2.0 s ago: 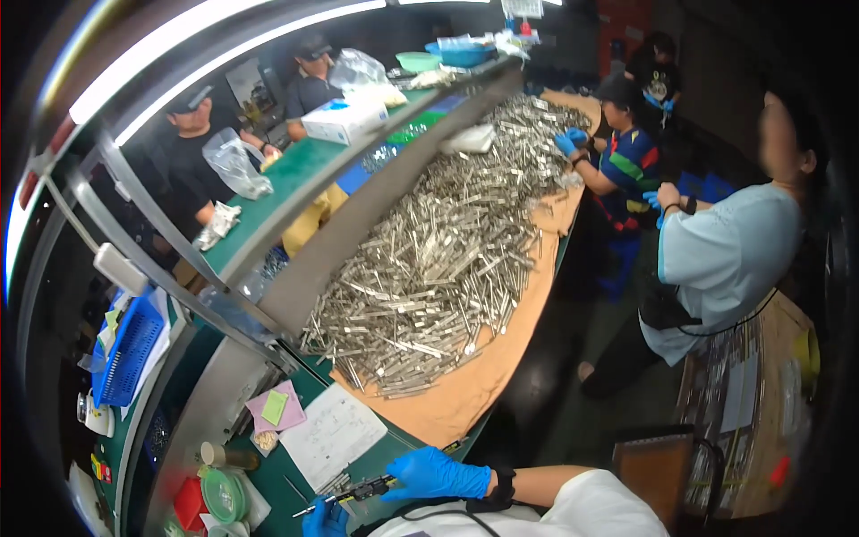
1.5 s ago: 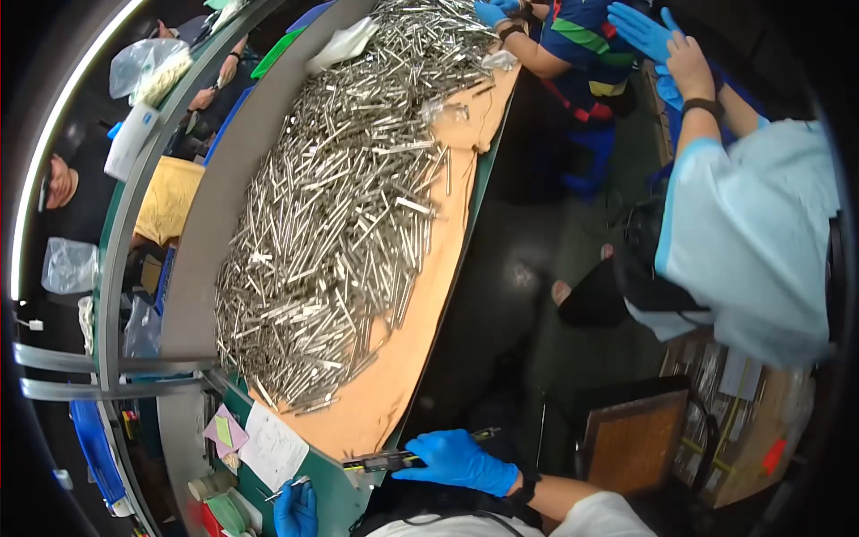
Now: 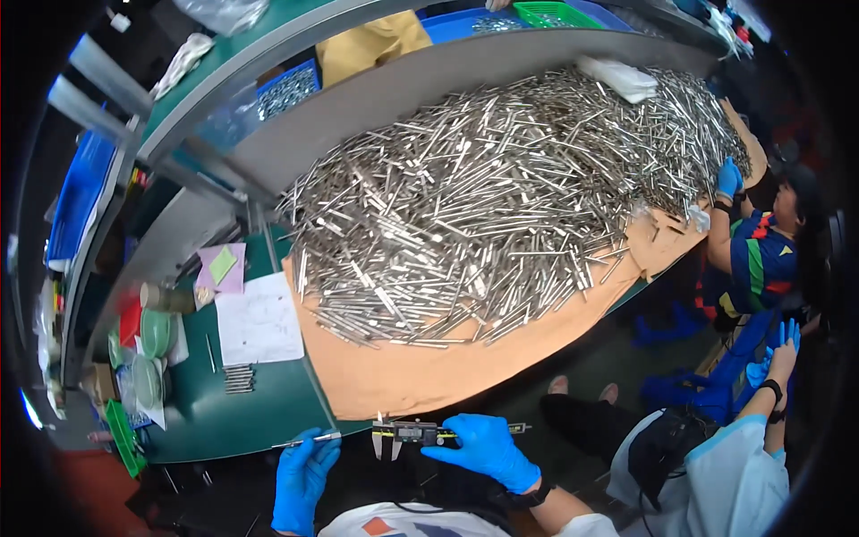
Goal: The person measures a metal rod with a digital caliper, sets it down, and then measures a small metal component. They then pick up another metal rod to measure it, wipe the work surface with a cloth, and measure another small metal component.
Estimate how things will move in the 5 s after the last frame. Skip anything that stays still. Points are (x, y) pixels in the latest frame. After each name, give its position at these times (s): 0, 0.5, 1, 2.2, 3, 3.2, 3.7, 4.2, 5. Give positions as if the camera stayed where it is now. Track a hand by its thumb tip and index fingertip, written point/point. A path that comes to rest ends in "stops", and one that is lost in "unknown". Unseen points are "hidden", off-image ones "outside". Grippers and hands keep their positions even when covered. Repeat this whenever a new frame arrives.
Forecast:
digital caliper: (435, 434) (289, 468) (243, 471) (238, 443) (237, 431) (241, 428) (240, 428) (242, 426) (251, 423)
silver metal rod: (307, 440) (192, 433) (174, 431) (187, 410) (193, 398) (196, 398) stops
left hand: (306, 439)/(314, 427) (189, 435)/(199, 421) (175, 434)/(183, 426) (189, 413)/(201, 406) (195, 397)/(203, 392) (199, 397)/(208, 390) (200, 396)/(208, 388) (201, 399)/(210, 389) (200, 393)/(208, 400)
right hand: (429, 447)/(451, 430) (289, 486)/(303, 469) (245, 482)/(252, 475) (240, 462)/(252, 454) (235, 444)/(256, 431) (240, 444)/(262, 431) (236, 444)/(257, 430) (240, 443)/(260, 428) (248, 438)/(269, 419)

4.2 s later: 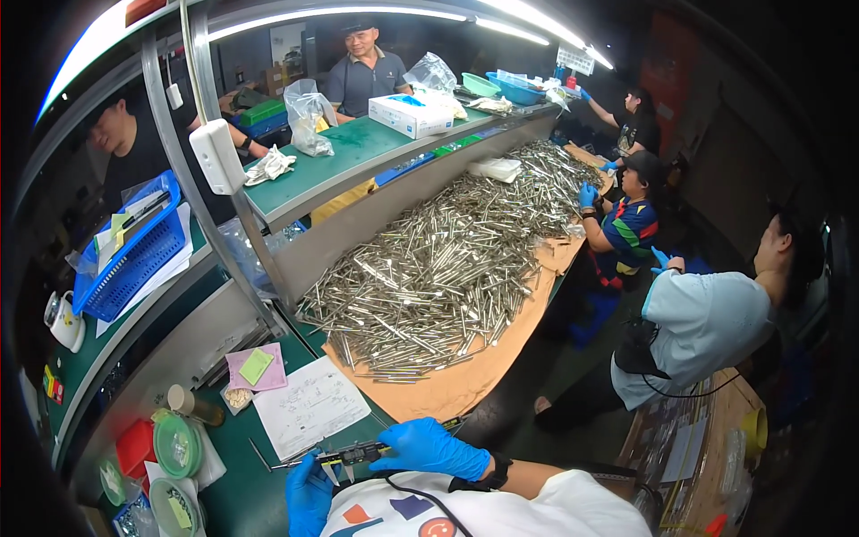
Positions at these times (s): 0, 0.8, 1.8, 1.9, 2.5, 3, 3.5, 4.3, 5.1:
digital caliper: (372, 451) (374, 450) (370, 450) (371, 452) (441, 448) (480, 442) (470, 431) hidden hidden
left hand: (307, 457)/(312, 446) (301, 455)/(316, 455) (297, 460)/(314, 453) (301, 458)/(317, 452) (343, 456)/(356, 453) (386, 451)/(402, 452) (386, 468)/(402, 465) (390, 476)/(404, 477) (387, 484)/(405, 485)
right hand: (376, 467)/(389, 445) (378, 463)/(388, 439) (379, 466)/(386, 443) (381, 467)/(385, 443) (419, 466)/(424, 445) (481, 448)/(487, 439) (470, 440)/(471, 423) (466, 434)/(463, 409) (463, 433)/(461, 408)

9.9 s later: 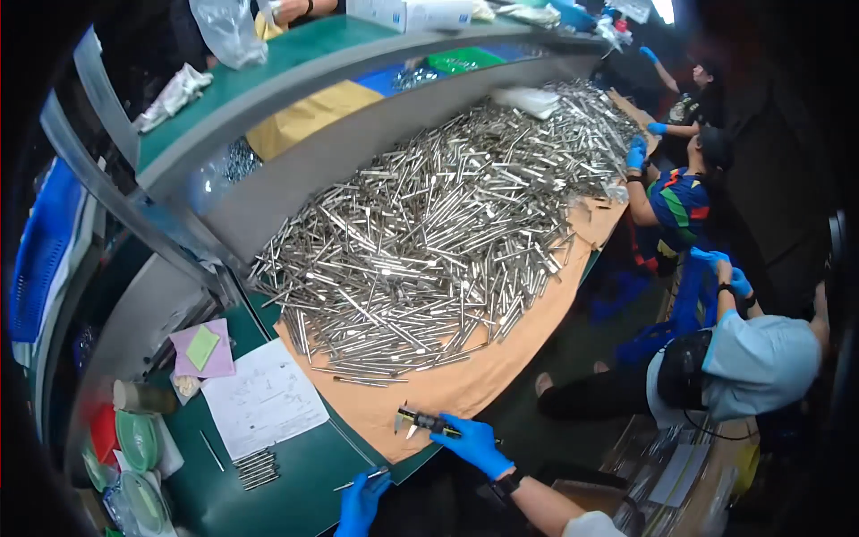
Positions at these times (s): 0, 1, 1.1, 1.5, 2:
digital caliper: (438, 424) (467, 447) (452, 454) (433, 459) (438, 452)
silver metal rod: (360, 479) (269, 461) (275, 463) (273, 455) (287, 461)
left hand: (361, 475)/(369, 469) (271, 464)/(292, 446) (277, 464)/(301, 444) (274, 453)/(304, 435) (284, 461)/(315, 441)
right hand: (434, 437)/(443, 415) (455, 470)/(473, 443) (442, 473)/(461, 443) (429, 481)/(447, 448) (438, 476)/(454, 443)

